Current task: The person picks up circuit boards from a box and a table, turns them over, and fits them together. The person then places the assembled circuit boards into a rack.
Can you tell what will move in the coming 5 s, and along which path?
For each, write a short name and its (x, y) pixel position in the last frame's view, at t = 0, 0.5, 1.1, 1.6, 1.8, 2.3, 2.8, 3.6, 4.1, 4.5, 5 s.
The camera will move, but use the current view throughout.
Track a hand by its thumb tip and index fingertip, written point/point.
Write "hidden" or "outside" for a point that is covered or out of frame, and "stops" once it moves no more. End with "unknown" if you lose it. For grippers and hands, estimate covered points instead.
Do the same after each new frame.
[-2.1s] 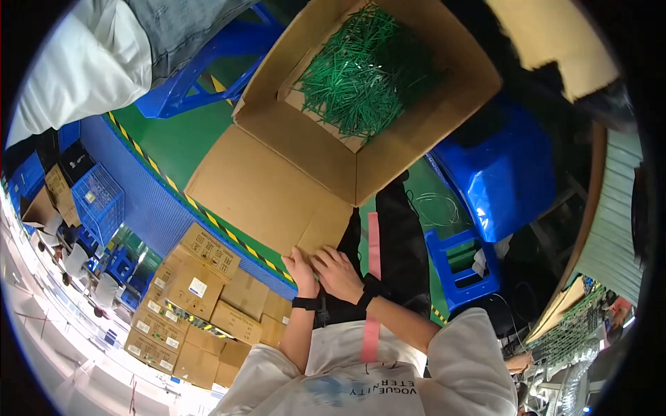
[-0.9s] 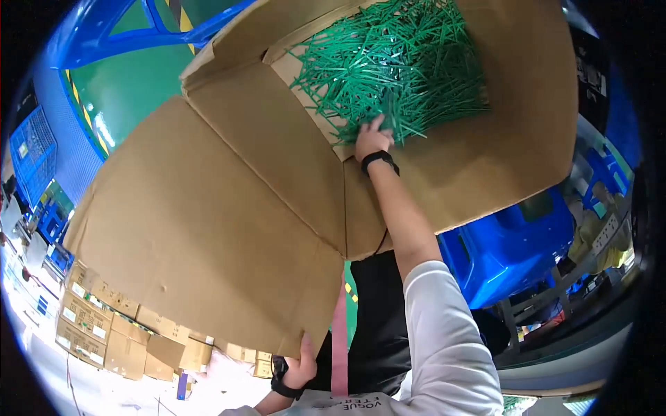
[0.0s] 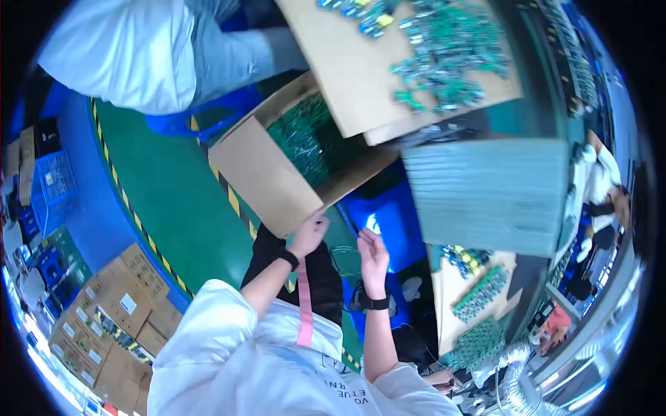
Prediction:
long green circuit board with yellow transformer: hidden (461, 239) (461, 239) (463, 236) (471, 253) (453, 232) (460, 245) (453, 258) (439, 265) (462, 311) (461, 271)
long green circuit board with yellow transformer: hidden (457, 231) (457, 231) (457, 232) (454, 229) (444, 221) (455, 220) (458, 254) (447, 262) (471, 305) (471, 267)
long green circuit board with yellow transformer: hidden (454, 225) (454, 225) (459, 227) (457, 225) (451, 227) (462, 223) (475, 237) (474, 273) (499, 333) (489, 281)
long green circuit board with yellow transformer: hidden (482, 254) (476, 277) (479, 254) (485, 268) (468, 246) (478, 259) (474, 270) (460, 275) (485, 324) (497, 288)
left hand: (327, 221)/(327, 212) (341, 202)/(344, 178) (357, 260)/(363, 235) (431, 253)/(442, 239) (435, 250)/(446, 232) (442, 236)/(437, 228) (445, 234)/(439, 227) (456, 240)/(454, 231) (453, 267)/(451, 259) (471, 315)/(481, 307) (412, 255)/(429, 236)
right hand: (363, 237)/(367, 226) (444, 259)/(467, 254) (465, 272)/(465, 268) (459, 237)/(460, 239) (470, 254)/(468, 252) (444, 238)/(449, 237) (461, 252)/(462, 246) (457, 259)/(458, 255) (442, 268)/(443, 259) (469, 314)/(479, 300) (464, 278)/(476, 260)

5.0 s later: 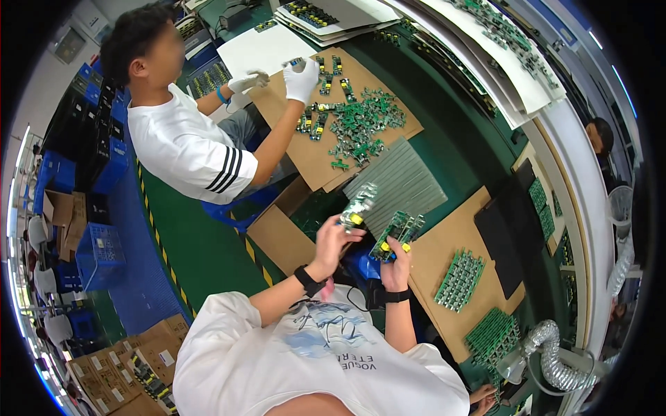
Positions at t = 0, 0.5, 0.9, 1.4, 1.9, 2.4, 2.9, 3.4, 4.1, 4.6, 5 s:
long green circuit board with yellow transformer: (388, 237) (371, 253) (354, 246) (316, 188) (310, 145) (308, 152) (283, 175) (258, 164) (351, 215) (361, 234) (379, 252)
long green circuit board with yellow transformer: (398, 235) (385, 254) (370, 250) (335, 185) (324, 140) (321, 138) (314, 150) stops
long green circuit board with yellow transformer: (358, 206) (314, 147) (314, 130) (302, 109) (302, 109) (302, 109) (302, 109) (302, 109) hidden hidden hidden
long green circuit board with yellow transformer: (409, 233) (396, 251) (380, 247) (340, 178) (328, 133) (327, 134) (322, 144) stops
small green connector board: (340, 165) (340, 165) (340, 165) (340, 165) (340, 165) (340, 165) (340, 165) (347, 165) (370, 229) (402, 254) (390, 272)
left hand: (342, 225)/(352, 217) (307, 153)/(314, 152) (302, 133)/(302, 132) (304, 126)/(306, 126) (308, 153)/(307, 152) (307, 154)/(303, 149) (282, 161)/(291, 160) (252, 155)/(263, 140) (327, 201)/(338, 197) (361, 230)/(373, 229) (380, 264)/(388, 247)
right hand: (391, 240)/(398, 230) (373, 258)/(384, 247) (358, 251)/(370, 242) (320, 189)/(330, 179) (314, 156)/(326, 148) (318, 143)/(330, 140) (320, 165)/(330, 165) (341, 162)/(352, 161) (365, 226)/(372, 222) (390, 254)/(399, 249) (386, 280)/(391, 269)

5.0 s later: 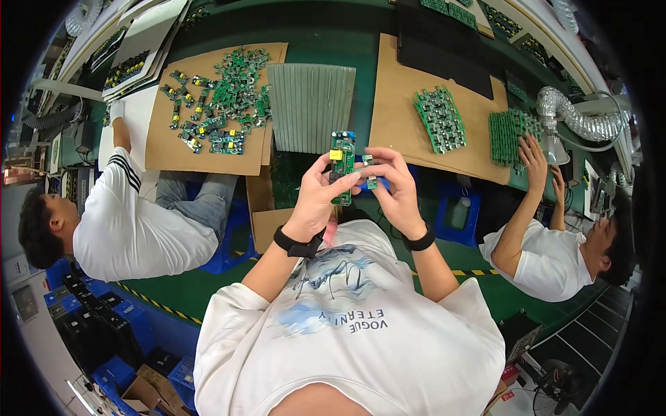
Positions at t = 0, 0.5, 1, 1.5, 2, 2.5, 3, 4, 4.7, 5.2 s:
long green circuit board with yellow transformer: (341, 166) (346, 158) (355, 155) (371, 161) (370, 163) (372, 166) (392, 179) (407, 212) (410, 196) (407, 204)
small green connector board: (369, 172) (380, 161) (376, 158) (381, 167) (377, 172) (379, 173) (396, 189) hidden hidden hidden
left hand: (354, 174)/(347, 154) (360, 172)/(349, 149) (364, 179)/(345, 137) (373, 183)/(360, 143) (373, 183)/(361, 144) (373, 184)/(366, 150) (381, 196)/(378, 153) (388, 222)/(392, 216) (386, 213)/(388, 183) (388, 219)/(387, 188)
right hand: (376, 181)/(369, 168) (382, 173)/(382, 161) (372, 182)/(377, 147) (378, 186)/(392, 153) (379, 186)/(394, 157) (381, 188)/(396, 156) (394, 202)/(424, 157) (391, 236)/(421, 194) (399, 206)/(429, 170) (403, 219)/(430, 173)

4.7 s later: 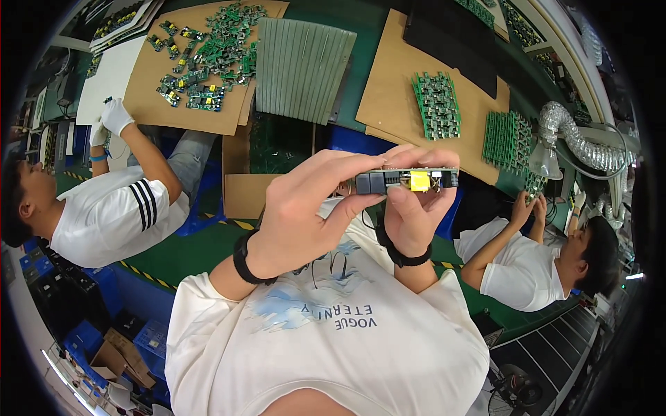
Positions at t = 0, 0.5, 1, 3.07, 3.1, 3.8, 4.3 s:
long green circuit board with yellow transformer: (401, 181) (397, 190) (373, 159) (333, 160) (333, 159) (380, 105) (378, 103)
left hand: (367, 196)/(375, 161) (369, 203)/(373, 166) (352, 177)/(355, 148) (318, 165)/(322, 146) (319, 165)/(322, 145) (221, 104)/(218, 110) (209, 107)/(209, 116)
right hand: (383, 189)/(425, 154) (387, 207)/(427, 158) (377, 166)/(404, 132) (333, 168)/(335, 145) (332, 170)/(334, 146) (397, 122)/(414, 111) (282, 136)/(278, 129)

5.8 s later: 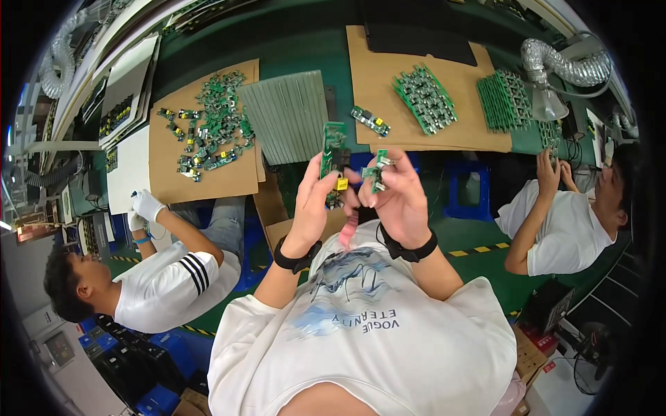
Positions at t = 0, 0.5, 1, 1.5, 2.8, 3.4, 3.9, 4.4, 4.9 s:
long green circuit board with yellow transformer: (334, 164) (315, 170) (344, 176) (341, 185) (316, 215) (339, 225) (331, 222) (325, 205) (295, 213)
small green connector board: (378, 172) (354, 184) (360, 171) (364, 187) (411, 208) (415, 213) (419, 217) (408, 210) (410, 211)
left hand: (328, 170)/(345, 158) (316, 170)/(307, 155) (342, 182)/(337, 162) (349, 209)/(334, 172) (384, 221)/(380, 186) (387, 228)/(381, 190) (390, 229)/(387, 191) (378, 220)/(375, 183) (381, 221)/(379, 185)
right hand: (387, 176)/(377, 151) (359, 173)/(354, 157) (357, 175)/(359, 150) (363, 187)/(369, 152) (390, 231)/(434, 187) (393, 242)/(441, 199) (399, 250)/(444, 200) (378, 233)/(437, 197) (380, 241)/(435, 203)

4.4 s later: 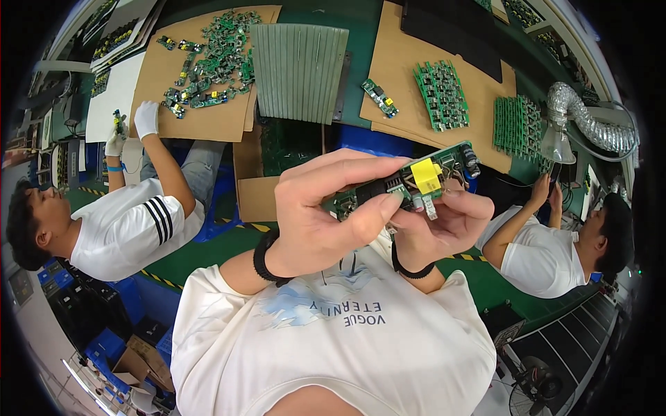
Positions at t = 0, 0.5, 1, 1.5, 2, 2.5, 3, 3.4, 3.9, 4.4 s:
long green circuit board with yellow transformer: (380, 98) (380, 98) (380, 98) (380, 98) (380, 98) (380, 98) (380, 98) (375, 94) (331, 119) (241, 160)
long green circuit board with yellow transformer: (408, 183) (403, 187) (405, 188) (393, 172) (383, 167) (383, 174) (325, 161) (294, 153) (270, 147) (223, 174)
small green connector board: (420, 203) (422, 204) (419, 205) hidden hidden hidden (336, 169) (300, 156) (277, 149) (228, 171)
left hand: (387, 205)/(396, 162) (390, 207)/(400, 166) (385, 206)/(400, 166) (378, 189)/(395, 157) (367, 182)/(377, 151) (364, 189)/(380, 160) (320, 171)/(322, 152) (289, 155)/(289, 150) (261, 151)/(261, 148) (218, 176)/(220, 167)
right hand: (381, 220)/(454, 198) (382, 229)/(450, 203) (393, 227)/(451, 190) (393, 182)/(442, 129) (381, 176)/(416, 139) (379, 175)/(409, 151) (347, 153)/(349, 135) (375, 104)/(387, 90) (326, 125)/(324, 112) (253, 153)/(239, 145)

